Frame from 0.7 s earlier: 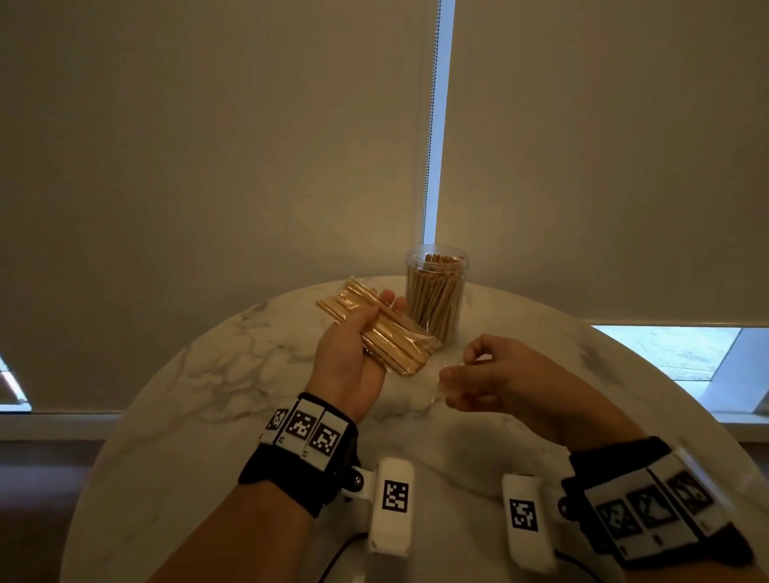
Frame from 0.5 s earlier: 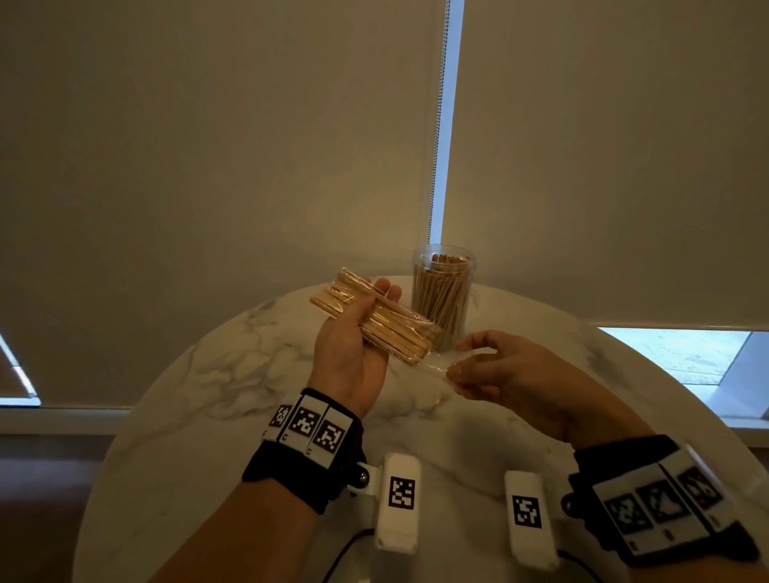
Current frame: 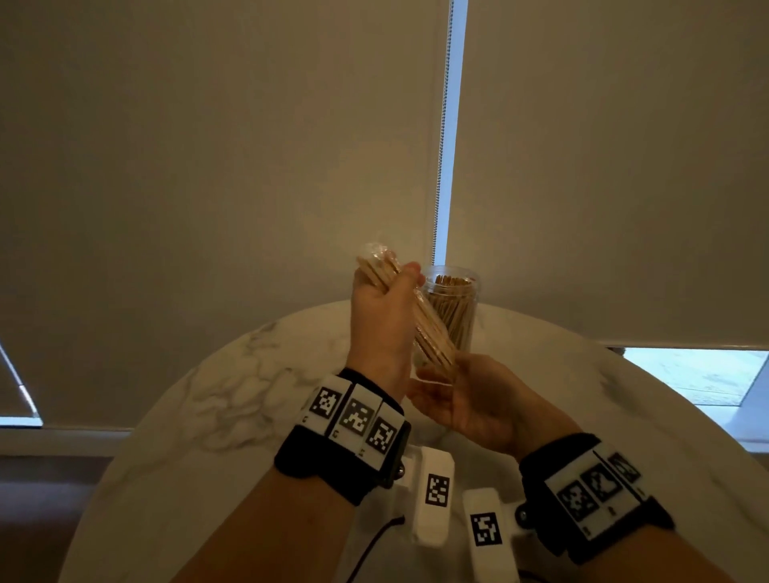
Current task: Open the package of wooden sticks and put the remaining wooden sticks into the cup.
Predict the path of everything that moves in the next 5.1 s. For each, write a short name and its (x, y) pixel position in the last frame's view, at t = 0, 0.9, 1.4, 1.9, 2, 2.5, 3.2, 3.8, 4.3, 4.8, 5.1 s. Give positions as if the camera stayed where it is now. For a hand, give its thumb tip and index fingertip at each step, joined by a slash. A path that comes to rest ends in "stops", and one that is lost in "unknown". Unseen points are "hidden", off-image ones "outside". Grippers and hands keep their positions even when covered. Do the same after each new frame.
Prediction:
bundle of wooden sticks: (415, 313) (448, 334) (461, 343) (473, 345) (478, 342) (516, 339) (487, 378) (470, 372) (472, 360) (490, 337) (505, 245)
clear plastic wrapper: (408, 305) (388, 278) (426, 308) (427, 304) (410, 291) (387, 369) hidden hidden (436, 395) stops
left hand: (416, 265)/(405, 255) (372, 242)/(401, 236) (411, 278)/(418, 265) (412, 265)/(418, 275) (390, 257)/(398, 261) (378, 343)/(349, 340) (496, 392)/(496, 403) (476, 348)/(471, 373) (471, 326)/(460, 359) (447, 307)/(465, 329) (433, 308)/(402, 286)
right hand: (444, 355)/(413, 370) (479, 352)/(462, 368) (488, 340)/(468, 361) (499, 330)/(485, 362) (507, 332)/(498, 363) (543, 334)/(535, 360) (509, 335)/(511, 367) (492, 332)/(495, 382) (501, 314)/(491, 354) (536, 308)/(550, 341) (535, 218)/(537, 245)

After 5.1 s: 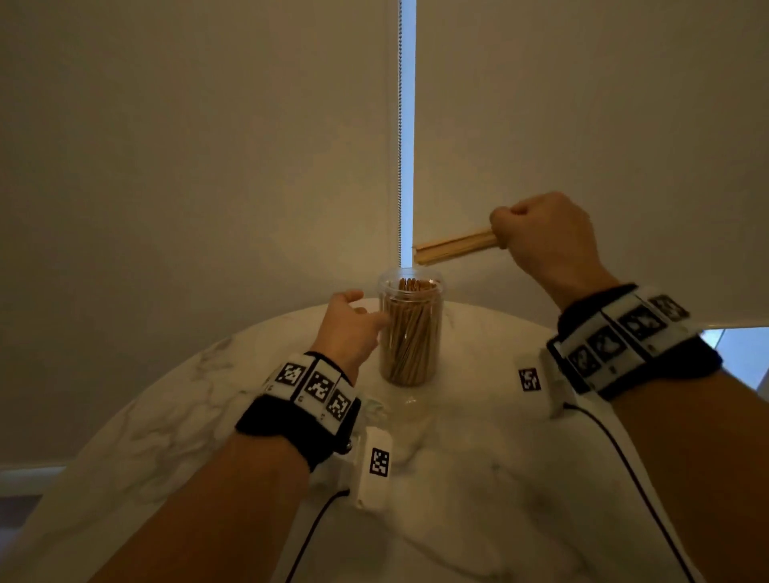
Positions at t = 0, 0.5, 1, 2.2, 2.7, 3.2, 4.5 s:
bundle of wooden sticks: (466, 244) (407, 262) hidden hidden hidden hidden hidden
left hand: (395, 316)/(361, 293) (442, 303)/(386, 275) (436, 309)/(386, 275) stops
right hand: (495, 214)/(500, 242) (407, 228)/(428, 236) (400, 270)/(395, 268) (395, 271)/(404, 265) (402, 253)/(404, 259) (388, 268)/(391, 272) (392, 279)/(388, 284)

